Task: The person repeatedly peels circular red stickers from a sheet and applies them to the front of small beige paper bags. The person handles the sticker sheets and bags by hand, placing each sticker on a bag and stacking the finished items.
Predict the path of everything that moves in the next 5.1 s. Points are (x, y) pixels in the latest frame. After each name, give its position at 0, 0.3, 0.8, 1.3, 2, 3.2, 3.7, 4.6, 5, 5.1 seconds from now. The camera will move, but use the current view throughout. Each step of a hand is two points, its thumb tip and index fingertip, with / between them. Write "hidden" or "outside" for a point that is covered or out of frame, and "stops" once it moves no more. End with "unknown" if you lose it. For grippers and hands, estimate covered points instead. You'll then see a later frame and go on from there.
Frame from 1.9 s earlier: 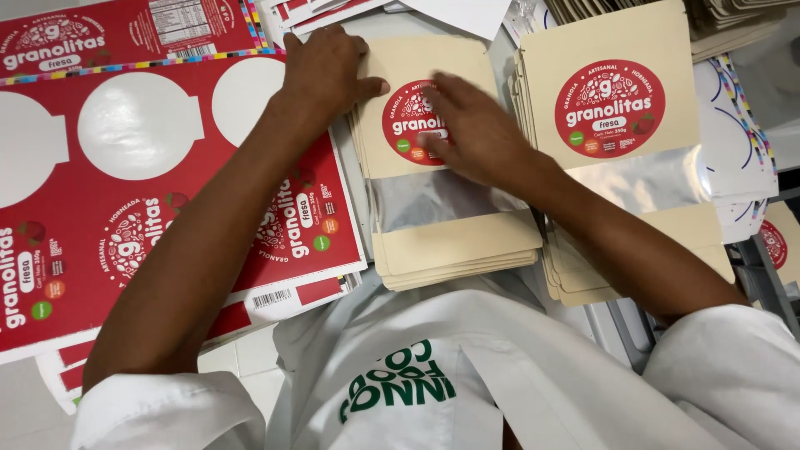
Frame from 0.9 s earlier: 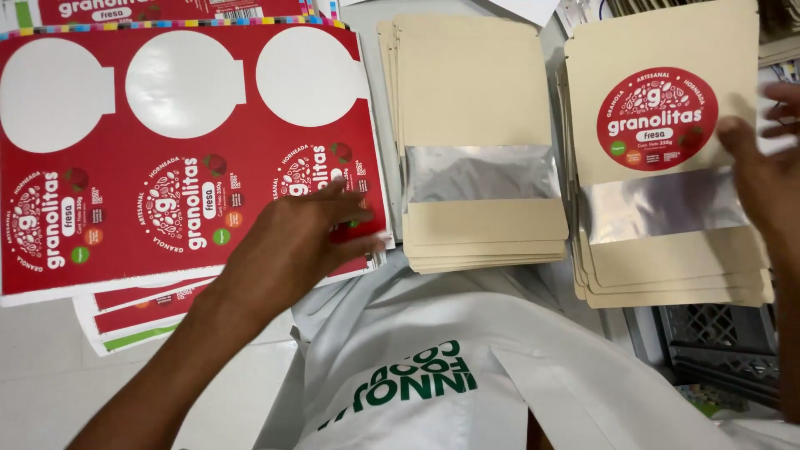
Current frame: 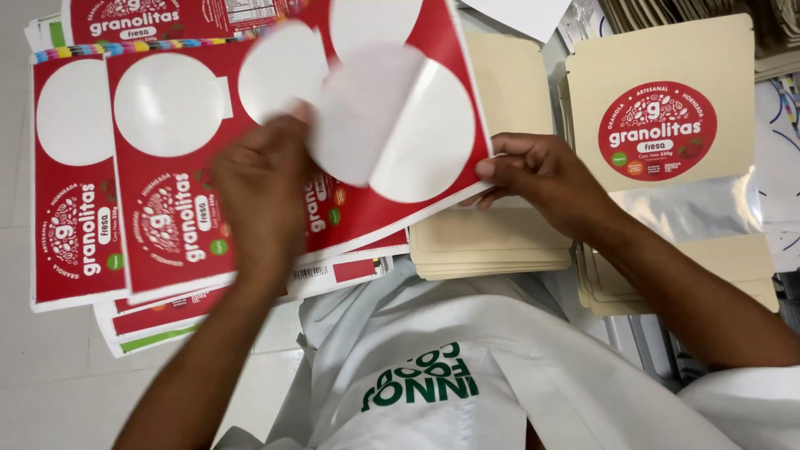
round red sticker: (362, 115) (573, 291) (582, 375) stops
round red sticker: (306, 200) (352, 164) (381, 157) (267, 79) (447, 391) stops
round red sticker: (185, 216) (236, 204) (275, 202) (290, 191) (329, 161) (329, 3) (370, 20) (487, 97) (473, 114) (471, 115)
red sticker sheet: (294, 144) (332, 127) (368, 123) (350, 46) (394, 65) (427, 4) outside hidden hidden hidden
left hand: (299, 111)/(304, 156) (511, 351)/(528, 361) (416, 185)/(408, 155) (210, 102)/(213, 159) (376, 191)/(361, 167) outside (320, 63)/(312, 51) (453, 107)/(432, 120) (441, 109)/(407, 82) (434, 91)/(410, 44)
right hand: (478, 171)/(459, 169) (522, 143)/(513, 148) (429, 168)/(415, 181) (485, 142)/(471, 144) (398, 174)/(398, 146) outside outside/(448, 16) (504, 108)/(510, 101) (490, 125)/(528, 93) (489, 122)/(512, 87)

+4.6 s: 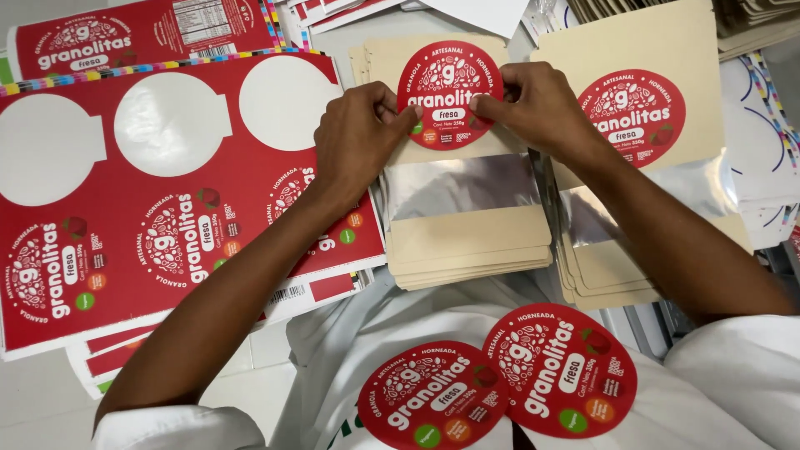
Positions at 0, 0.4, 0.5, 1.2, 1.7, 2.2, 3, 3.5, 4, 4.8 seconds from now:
beige paper bag: (452, 148) (452, 148) (452, 148) (443, 111) (623, 138) (639, 141) (639, 141) (639, 141) (639, 141) hidden
beige paper bag: hidden hidden hidden (454, 152) (454, 152) (454, 152) (454, 152) (454, 152) (439, 104) (637, 138)
round red sticker: (560, 370) (560, 370) (560, 370) (560, 370) (560, 370) (560, 370) (560, 370) (560, 370) (560, 370) (560, 274)
round red sticker: (432, 395) (432, 395) (432, 395) (432, 395) (437, 396) (328, 193) (455, 104) (443, 125) (429, 70) (636, 110)
round red sticker: (450, 95) (441, 112) (440, 113) (431, 71) (600, 106) (629, 111) (629, 111) (629, 111) (629, 111) hidden
left hand: (416, 108)/(398, 122) (409, 110)/(373, 85) (400, 92)/(372, 46) (315, 13)/(305, 15) (457, 352)/(450, 352) (320, 138)/(320, 133) (407, 121)/(395, 129) (403, 94)/(381, 44) unknown
right hand: (469, 104)/(476, 97) (459, 122)/(494, 87) (458, 119)/(477, 81) (498, 127)/(521, 87) (661, 151)/(705, 115) (666, 137)/(701, 106) (474, 126)/(484, 134) (450, 139)/(457, 94) (509, 111)/(544, 52) (659, 110)/(659, 108)

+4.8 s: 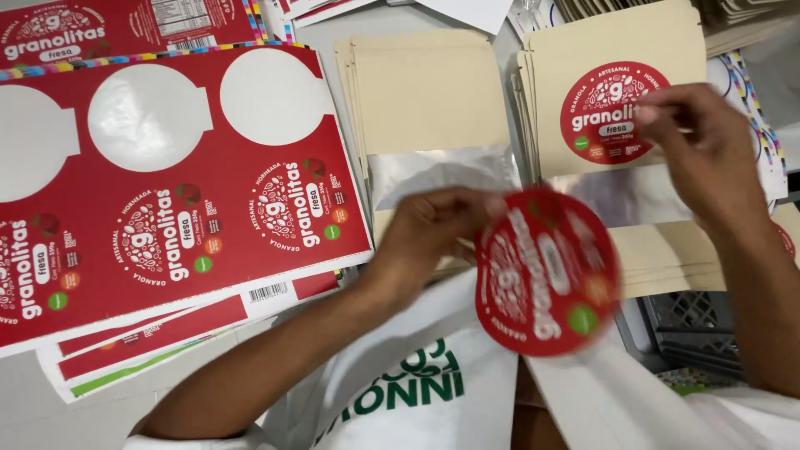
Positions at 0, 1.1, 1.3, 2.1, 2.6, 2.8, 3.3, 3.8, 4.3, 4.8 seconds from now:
beige paper bag: (435, 138) (435, 138) (435, 138) (457, 104) hidden hidden hidden hidden hidden hidden
round red sticker: (546, 271) (432, 101) (431, 101) (450, 56) (616, 103) stops
round red sticker: (299, 205) (299, 205) (299, 205) (299, 205) (299, 205) (299, 205) (340, 169) (304, 99) (536, 355) (536, 355)
round red sticker: (169, 235) (169, 235) (169, 235) (169, 235) (169, 235) (169, 235) (224, 214) (271, 155) (328, 159) (350, 159)
round red sticker: (28, 267) (28, 267) (28, 267) (28, 267) (28, 267) (28, 267) (90, 246) (155, 226) (228, 222) (257, 225)
red sticker sheet: (156, 181) (156, 181) (156, 181) (156, 181) (156, 181) (156, 181) (211, 161) (240, 106) (311, 126) (348, 126)
left hand: (495, 209)/(503, 207) (400, 108)/(375, 100) (395, 91)/(359, 42) (318, 29)/(260, 45) (367, 266)/(363, 217) (342, 220)/(341, 229) (365, 217)/(355, 189) (336, 196)/(334, 189) (366, 192)/(354, 168) (368, 209)/(366, 177)
right hand: (642, 110)/(642, 109) (455, 121)/(482, 121) (455, 121)/(484, 106) (528, 94)/(532, 68) (694, 110)/(673, 100) (553, 118)/(550, 105) (383, 188)/(373, 185) (463, 144)/(451, 136) (380, 173)/(371, 175) (386, 189)/(384, 194)

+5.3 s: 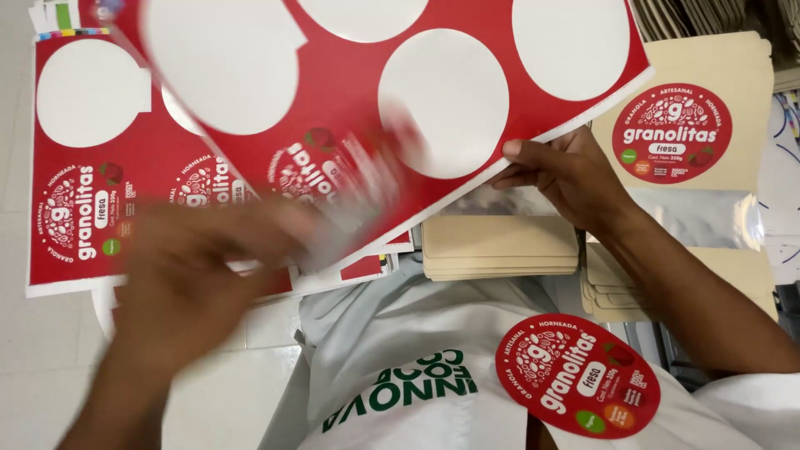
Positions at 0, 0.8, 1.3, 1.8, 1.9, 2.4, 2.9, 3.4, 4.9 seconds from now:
round red sticker: (362, 188) (446, 393) (446, 393) (446, 393) (446, 393) (446, 393) (446, 393) (446, 393) (474, 129)
round red sticker: (315, 172) (397, 48) (402, 8) outside outside (506, 72) (484, 116) (491, 118) (670, 131)
red sticker sheet: (381, 56) (501, 34) (460, 11) outside hidden hidden hidden hidden hidden
left hand: (306, 248)/(321, 259) (402, 120)/(408, 85) outside/(372, 13) outside (327, 22)/outside (461, 86)/(435, 86) (448, 120)/(422, 105) (444, 93)/(419, 52) (487, 111)/(466, 19)
right hand: (505, 150)/(491, 138) (449, 126)/(453, 128) outside/(529, 0) outside outside (526, 99)/(519, 90) (499, 134)/(530, 129) (453, 189)/(444, 133) (500, 143)/(485, 125)

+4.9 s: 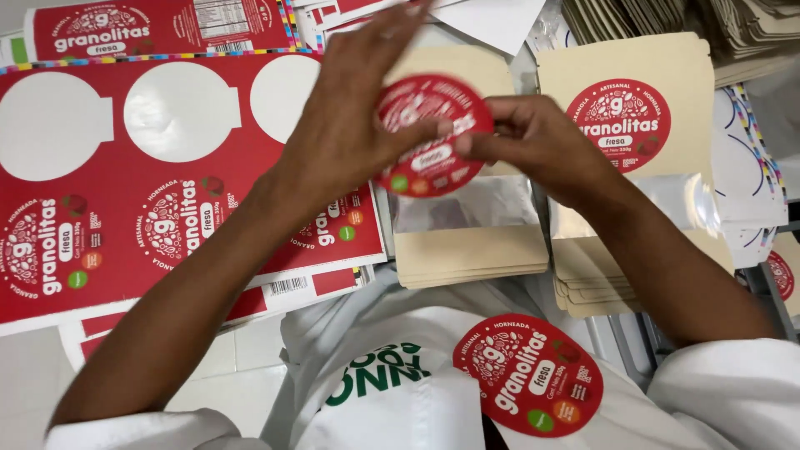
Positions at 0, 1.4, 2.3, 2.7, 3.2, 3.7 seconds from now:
beige paper bag: (462, 169) (464, 151) (637, 147) stops
round red sticker: (528, 375) (528, 375) (563, 324) (458, 164) (459, 88) (452, 104)
round red sticker: (431, 135) (454, 125) (628, 119) stops
left hand: (443, 117)/(414, 31) (400, 54)/(392, 42) (537, 256)/(541, 253) (480, 109)/(492, 84) (428, 95)/(405, 108) (419, 102)/(387, 70)
right hand: (460, 146)/(446, 130) (446, 214)/(432, 168) (683, 127)/(683, 127) (502, 152)/(498, 153) (481, 106)/(492, 116) (468, 128)/(503, 104)

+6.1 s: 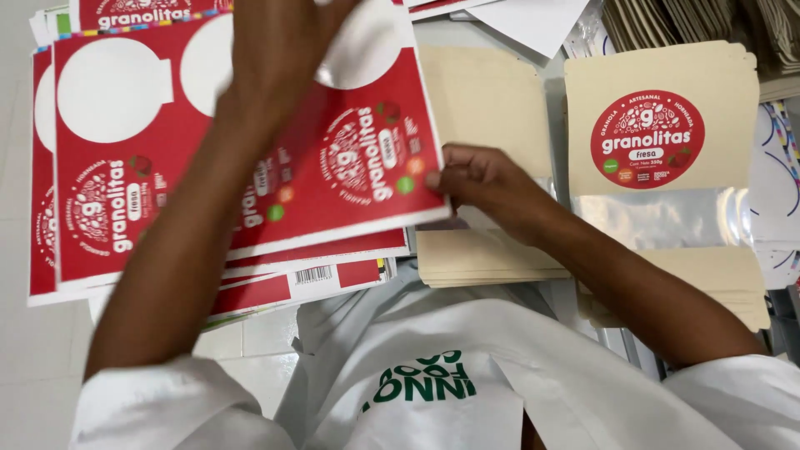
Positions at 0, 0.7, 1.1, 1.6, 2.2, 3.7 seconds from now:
round red sticker: (371, 153) (335, 75) (584, 380) (576, 374) stops
round red sticker: (244, 188) (302, 171) (346, 156) (359, 148) (441, 393) (426, 391)
round red sticker: (119, 206) (178, 199) (227, 196) (245, 197) (302, 184) (350, 43)
red sticker sheet: (244, 131) (289, 121) (322, 118) (340, 118) (362, 96) outside
right hand: (426, 180)/(421, 184) (473, 151)/(453, 145) (517, 114)/(502, 119) (411, 171)/(405, 145) (463, 131)/(459, 145) outside

